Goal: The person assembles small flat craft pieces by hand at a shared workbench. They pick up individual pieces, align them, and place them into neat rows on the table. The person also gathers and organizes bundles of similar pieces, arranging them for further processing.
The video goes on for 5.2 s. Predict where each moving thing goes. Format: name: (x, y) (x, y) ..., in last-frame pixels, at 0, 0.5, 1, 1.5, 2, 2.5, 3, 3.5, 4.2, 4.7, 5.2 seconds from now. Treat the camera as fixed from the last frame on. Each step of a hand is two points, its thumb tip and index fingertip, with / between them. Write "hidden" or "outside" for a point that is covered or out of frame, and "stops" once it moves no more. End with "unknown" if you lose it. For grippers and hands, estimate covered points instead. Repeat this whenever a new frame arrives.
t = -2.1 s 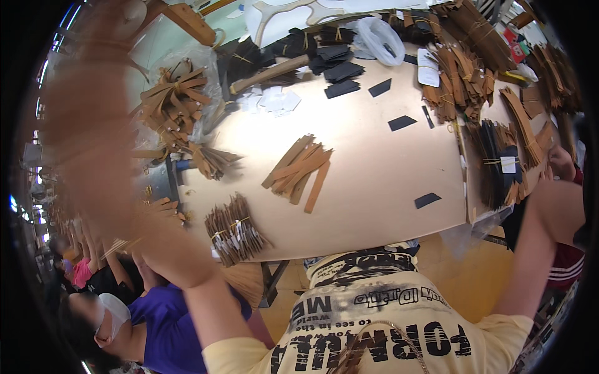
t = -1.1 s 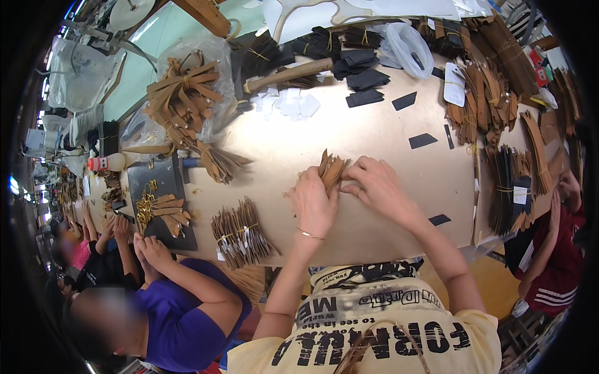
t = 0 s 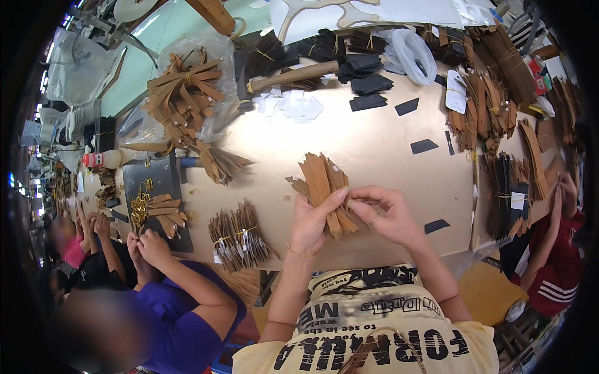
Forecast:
bunch of tan leather strips: (324, 189) (319, 192) (308, 193) (277, 204) (300, 207) (314, 205) (327, 204) (310, 208) (297, 220) (307, 241) (302, 270)
tan leather strip: hidden (356, 194) (345, 191) (359, 185) (366, 220) (365, 223) (370, 224) stops
tan leather strip: hidden hidden hidden hidden hidden hidden (347, 195) (360, 201) (372, 193) (363, 194) (365, 195)
left hand: (341, 189)/(337, 179) (330, 188)/(330, 175) (325, 185)/(312, 175) (277, 192)/(275, 181) (305, 200)/(305, 189) (319, 200)/(320, 180) (344, 215)/(347, 196) (321, 210)/(320, 191) (308, 219)/(304, 204) (314, 238)/(311, 225) (302, 265)/(294, 252)
right hand: (350, 209)/(347, 194) (368, 200)/(358, 196) (370, 207)/(360, 188) (384, 194)/(380, 188) (372, 256)/(373, 247) (367, 230)/(374, 218) (356, 198)/(359, 188) (372, 189)/(373, 174) (380, 202)/(379, 189) (383, 196)/(381, 185) (388, 229)/(390, 213)

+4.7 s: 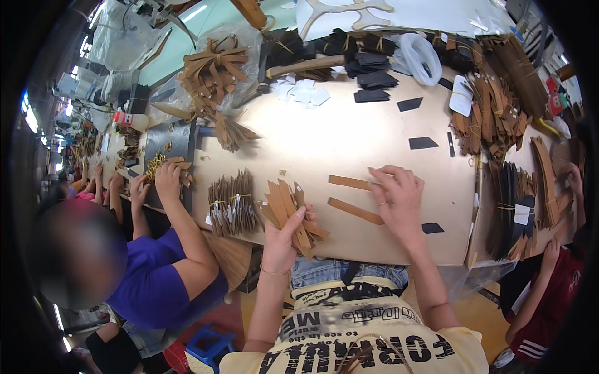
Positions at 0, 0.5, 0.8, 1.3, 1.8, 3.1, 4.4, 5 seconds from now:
bunch of tan leather strips: (292, 215) (284, 248) (276, 254) (273, 217) (276, 224) (299, 215) (285, 218) (286, 224)
tan leather strip: (357, 211) (359, 212) (349, 197) (355, 196) (346, 188) stops
tan leather strip: (358, 183) (359, 185) (358, 183) (362, 184) (350, 178) stops
tan leather strip: hidden hidden hidden hidden hidden (319, 223) (378, 225) (378, 225)
left hand: (300, 213)/(300, 202) (284, 240)/(281, 228) (276, 247)/(274, 237) (277, 218)/(284, 200) (278, 221)/(285, 213) (300, 213)/(308, 191) (290, 223)/(287, 202) (292, 230)/(293, 202)
right hand: (377, 187)/(375, 175) (378, 223)/(382, 207) (365, 207)/(370, 198) (376, 206)/(380, 194) (363, 196)/(364, 181) (320, 232)/(329, 218) (389, 231)/(388, 218) (477, 164)/(482, 165)

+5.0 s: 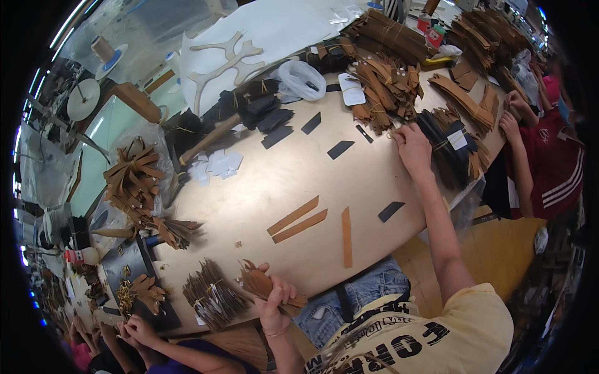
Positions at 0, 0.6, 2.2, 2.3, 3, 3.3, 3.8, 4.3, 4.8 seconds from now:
bunch of tan leather strips: (269, 286) (280, 275) (295, 282) (293, 283) (273, 283) (270, 282) (288, 278) (268, 281) (265, 280)
tan leather strip: (347, 237) (347, 237) (346, 237) (347, 237) (301, 243) (302, 238) stops
tan leather strip: hidden hidden hidden hidden hidden hidden (309, 269) (281, 217) (293, 200)
yellow rubber band: (392, 134) (314, 259) hidden hidden hidden hidden hidden hidden hidden
left hand: (277, 288)/(263, 264) (301, 270)/(292, 263) (308, 285)/(301, 264) (304, 285)/(298, 265) (283, 288)/(273, 268) (280, 284)/(272, 263) (310, 282)/(302, 258) (262, 274)/(262, 263) (261, 273)/(260, 259)
right hand: (396, 134)/(401, 132) (325, 257)/(327, 262) (347, 252)/(341, 238) (353, 247)/(346, 235) (309, 248)/(307, 238) (312, 242)/(309, 229) (304, 257)/(298, 245) (302, 202)/(299, 188) (313, 187)/(315, 174)

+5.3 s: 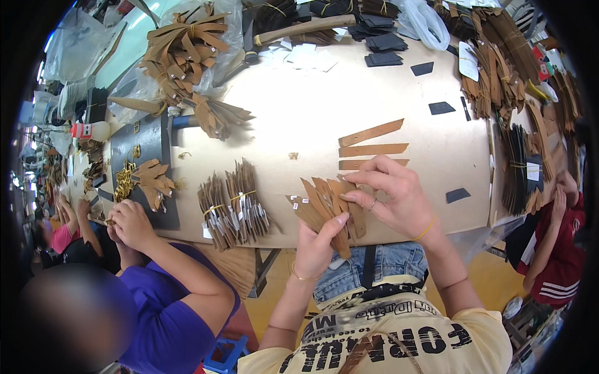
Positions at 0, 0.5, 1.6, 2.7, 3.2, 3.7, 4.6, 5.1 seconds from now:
bunch of tan leather strips: (328, 210) (333, 225) (295, 219) (325, 159) (321, 188) (287, 190) (301, 201) (309, 198)
tan leather strip: hidden hidden hidden hidden (378, 186) (368, 159) (370, 152) (370, 152)
tan leather strip: hidden hidden hidden hidden hidden hidden (370, 197) (365, 181)
left hand: (340, 216)/(335, 192) (350, 226)/(341, 202) (307, 224)/(297, 196) (343, 155)/(328, 132) (342, 186)/(322, 164) (302, 185)/(285, 163) (327, 198)/(311, 184) (316, 190)/(315, 174)
right hand: (353, 197)/(351, 176) (369, 223)/(363, 177) (340, 138)/(340, 104) (334, 134)/(341, 102) (391, 156)/(381, 150) (382, 184)/(388, 163) (394, 184)/(391, 170) (370, 193)/(372, 177)

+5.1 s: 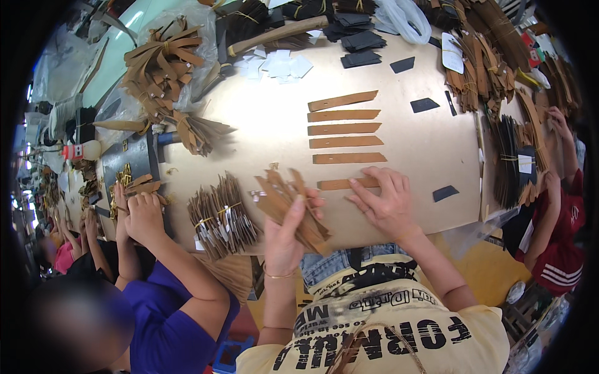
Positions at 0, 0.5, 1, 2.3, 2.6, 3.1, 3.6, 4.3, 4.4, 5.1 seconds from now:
bunch of tan leather strips: (291, 208) (375, 252) (430, 239) (272, 219) (268, 218) (262, 222) (267, 221) (263, 211) (263, 209) (279, 206)
tan leather strip: hidden hidden hidden (342, 210) (343, 212) (356, 216) (344, 215) (335, 81) (336, 83) (342, 87)
left hand: (297, 200)/(296, 183) (385, 247)/(384, 231) (422, 248)/(431, 230) (299, 215)/(291, 200) (293, 212)/(283, 198) (282, 213)/(271, 201) (286, 212)/(277, 198) unknown
right hand: (355, 195)/(355, 181) (365, 156)/(361, 145) (453, 147)/(445, 133) (373, 203)/(373, 194) (375, 211)/(372, 203) (403, 211)/(397, 200) (361, 216)/(366, 212) (342, 80)/(344, 78) (349, 79)/(351, 77) (386, 103)/(384, 99)

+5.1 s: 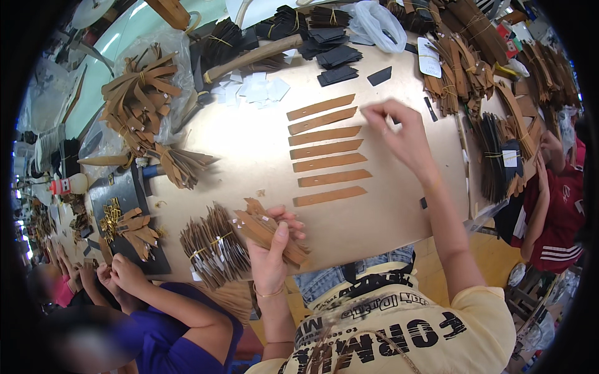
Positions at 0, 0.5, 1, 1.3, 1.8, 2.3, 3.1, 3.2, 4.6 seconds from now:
bunch of tan leather strips: (270, 232) (308, 237) (325, 243) (322, 244) (292, 244) (265, 246) (280, 256) (279, 254) (317, 248)
tan leather strip: hidden hidden (334, 220) (337, 228) (343, 230) (336, 227) (334, 235) stops
left hand: (285, 224)/(283, 207) (317, 224)/(325, 205) (346, 245)/(343, 224) (345, 243)/(341, 231) (317, 243)/(313, 234) (285, 233)/(277, 224) (268, 235)/(275, 220) (267, 234)/(274, 220) (339, 249)/(335, 231)
right hand: (365, 118)/(364, 113) (370, 190)/(369, 184) (341, 225)/(337, 218) (344, 217)/(343, 217) (372, 217)/(377, 215) (352, 232)/(357, 218) (353, 221)/(354, 204) (350, 211)/(346, 191) (342, 221)/(341, 216)

